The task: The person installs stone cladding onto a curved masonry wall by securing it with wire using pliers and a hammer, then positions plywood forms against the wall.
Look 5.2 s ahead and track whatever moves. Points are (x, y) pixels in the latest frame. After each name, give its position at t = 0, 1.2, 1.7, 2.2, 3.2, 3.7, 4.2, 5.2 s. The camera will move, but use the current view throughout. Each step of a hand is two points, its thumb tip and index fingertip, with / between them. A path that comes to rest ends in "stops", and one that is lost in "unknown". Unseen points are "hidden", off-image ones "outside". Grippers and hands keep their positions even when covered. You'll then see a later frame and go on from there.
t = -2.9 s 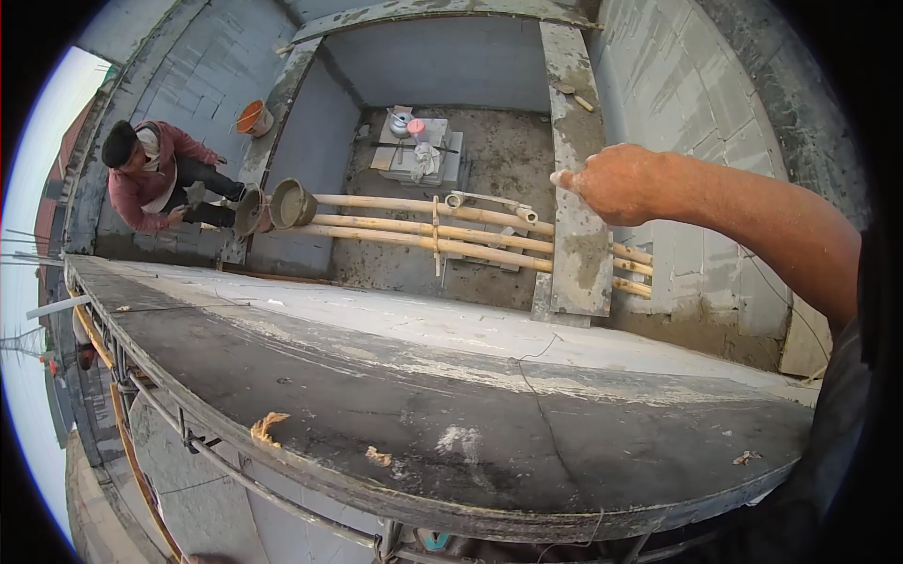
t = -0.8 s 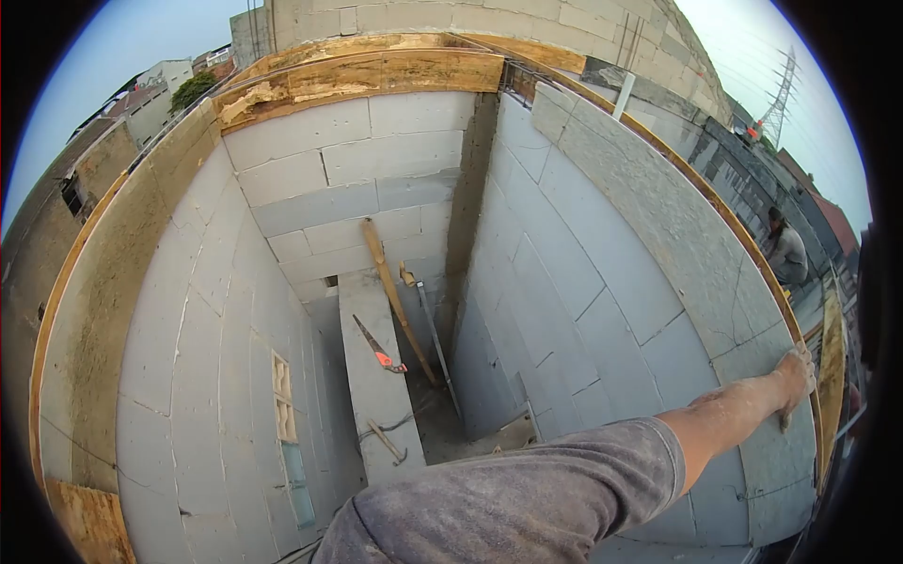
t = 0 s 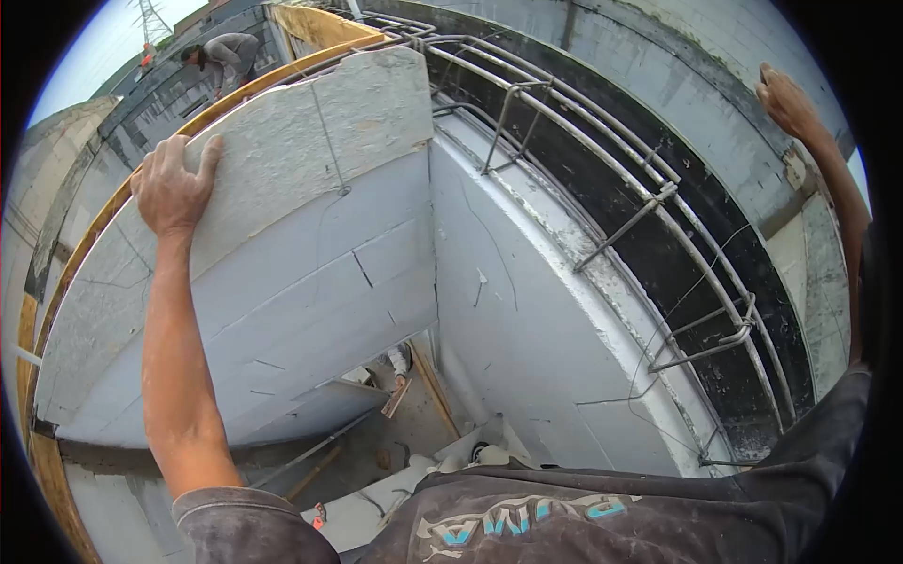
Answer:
stained brown plywood board: (397, 396) (397, 396) (397, 396) (399, 403) (503, 456) (597, 377) (631, 315) (751, 351)

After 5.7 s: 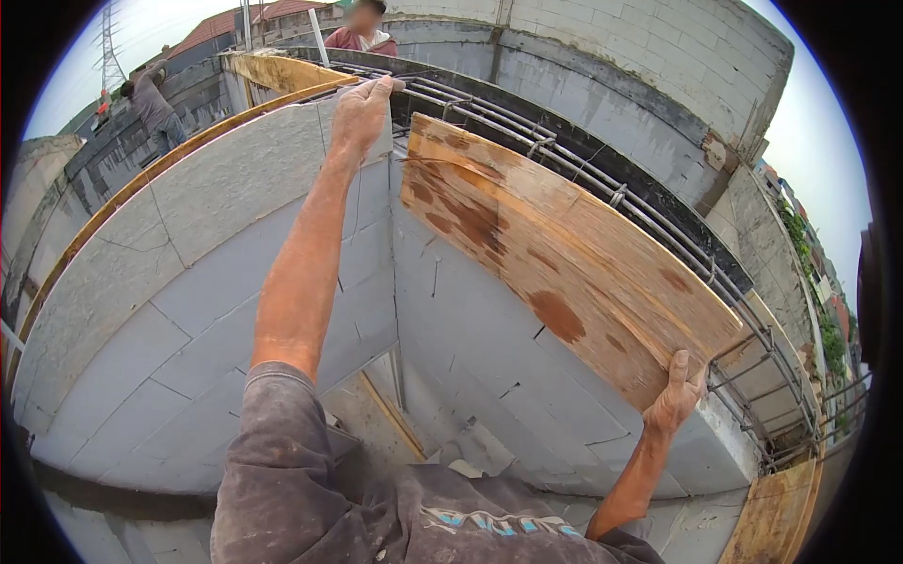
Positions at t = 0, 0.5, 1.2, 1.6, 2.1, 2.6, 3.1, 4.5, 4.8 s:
stained brown plywood board: (564, 250) (548, 206) (542, 203) (543, 199) (547, 200) (547, 196) (544, 192) stops
left hand: (385, 83)/(399, 89) (398, 140)/(412, 158) (413, 151)/(423, 181) (417, 153)/(430, 191) (428, 155)/(436, 184) (415, 163)/(424, 187) (371, 166)/(372, 185) (402, 168)/(401, 172) (401, 170)/(399, 170)
right hand: (685, 353)/(693, 334) (665, 309)/(674, 290) (669, 312)/(677, 293) (673, 310)/(679, 291) (668, 308)/(683, 296) (664, 298)/(691, 304) stops

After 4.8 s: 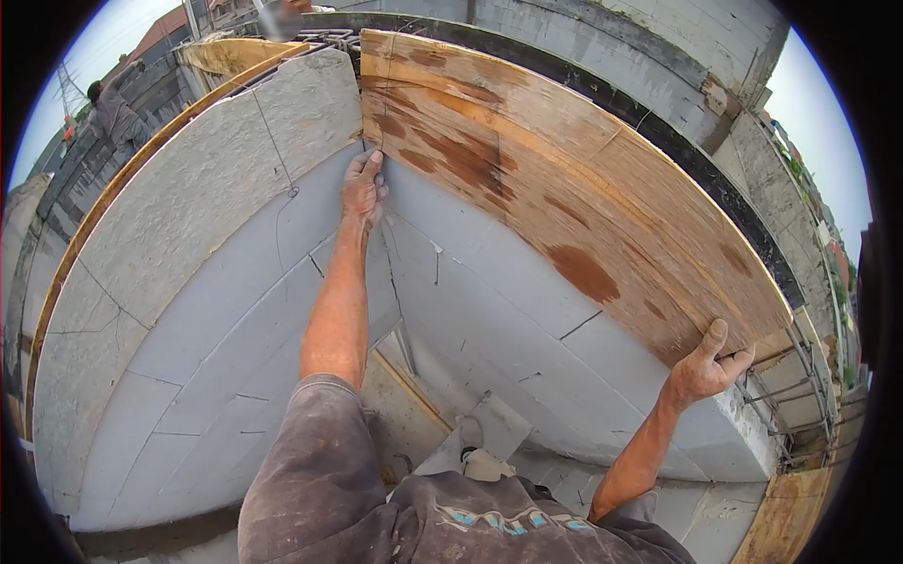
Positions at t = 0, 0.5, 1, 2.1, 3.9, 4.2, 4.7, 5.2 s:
stained brown plywood board: (576, 180) (580, 191) (601, 212) (584, 182) hidden hidden hidden hidden

